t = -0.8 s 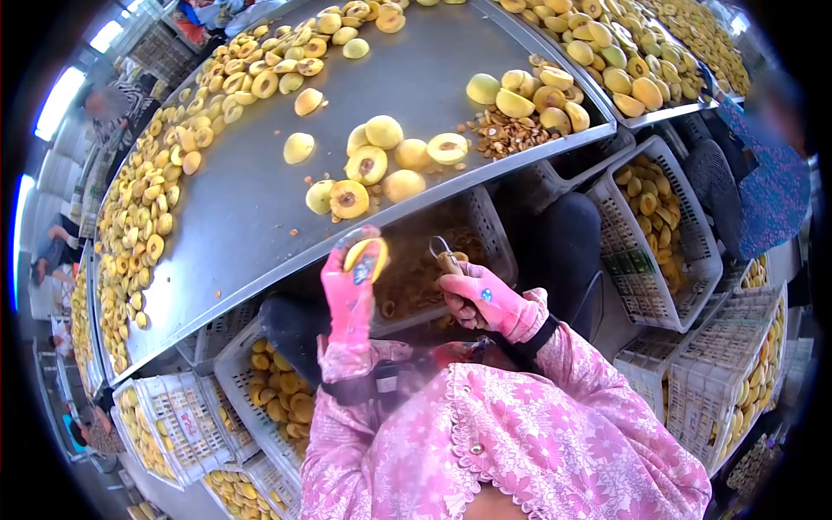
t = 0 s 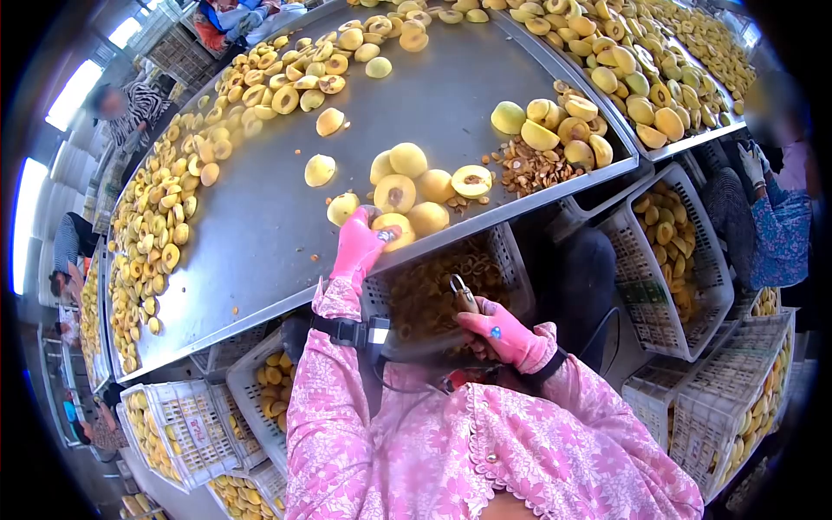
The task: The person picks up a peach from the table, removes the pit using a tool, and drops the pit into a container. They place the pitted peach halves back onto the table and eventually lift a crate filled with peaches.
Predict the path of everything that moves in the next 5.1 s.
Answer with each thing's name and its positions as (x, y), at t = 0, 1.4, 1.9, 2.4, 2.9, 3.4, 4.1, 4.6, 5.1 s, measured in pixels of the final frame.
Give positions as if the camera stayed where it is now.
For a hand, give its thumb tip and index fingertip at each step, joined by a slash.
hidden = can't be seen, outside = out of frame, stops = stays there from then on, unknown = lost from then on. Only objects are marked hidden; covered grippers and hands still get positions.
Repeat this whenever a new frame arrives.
metal pitting tool: (464, 296) (439, 320) (439, 330) (433, 337) (433, 341) (429, 341) (436, 325) (420, 306) (430, 312)
orange-yellow peach half: (393, 231) (423, 308) (430, 314) (431, 311) (439, 317) (268, 352) hidden hidden hidden
greenish-yellow peach half: (343, 208) (343, 208) (343, 208) (343, 208) (343, 208) (343, 208) (341, 198) (386, 289) (409, 310)
left hand: (392, 227)/(376, 211) (404, 293)/(411, 282) (426, 296)/(427, 291) (423, 291)/(429, 285) (430, 294)/(438, 288) (260, 334)/(260, 325) (334, 199)/(345, 185) (356, 262)/(389, 259) (386, 284)/(406, 276)
right hand: (457, 318)/(465, 317) (441, 349)/(447, 330) (442, 348)/(444, 350) (434, 361)/(446, 363) (434, 364)/(446, 365) (442, 358)/(447, 346) (446, 345)/(451, 334) (429, 336)/(436, 319) (435, 340)/(441, 323)

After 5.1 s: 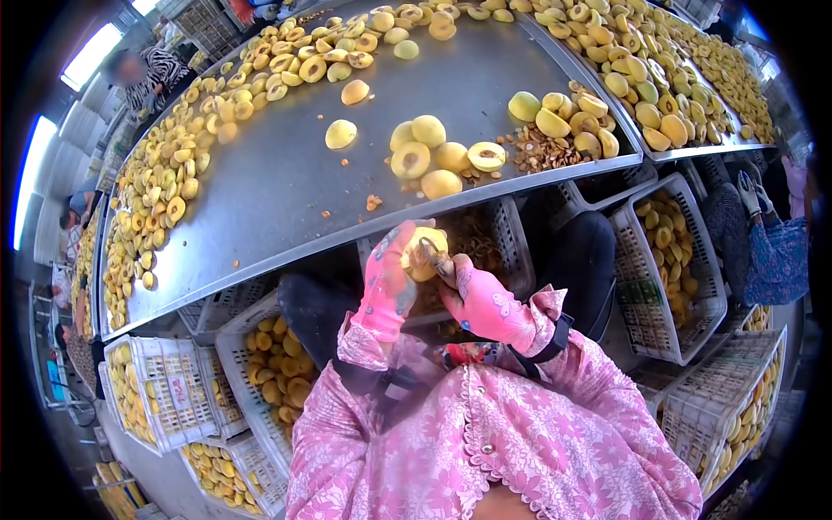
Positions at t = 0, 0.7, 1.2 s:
metal pitting tool: (441, 263) (447, 281) (442, 292)
greenish-yellow peach half: (424, 252) (438, 265) (441, 268)
left hand: (404, 225)/(422, 224) (434, 242)/(435, 240) (413, 240)/(432, 239)
right hand: (443, 291)/(450, 274) (452, 304)/(454, 289) (449, 323)/(458, 329)

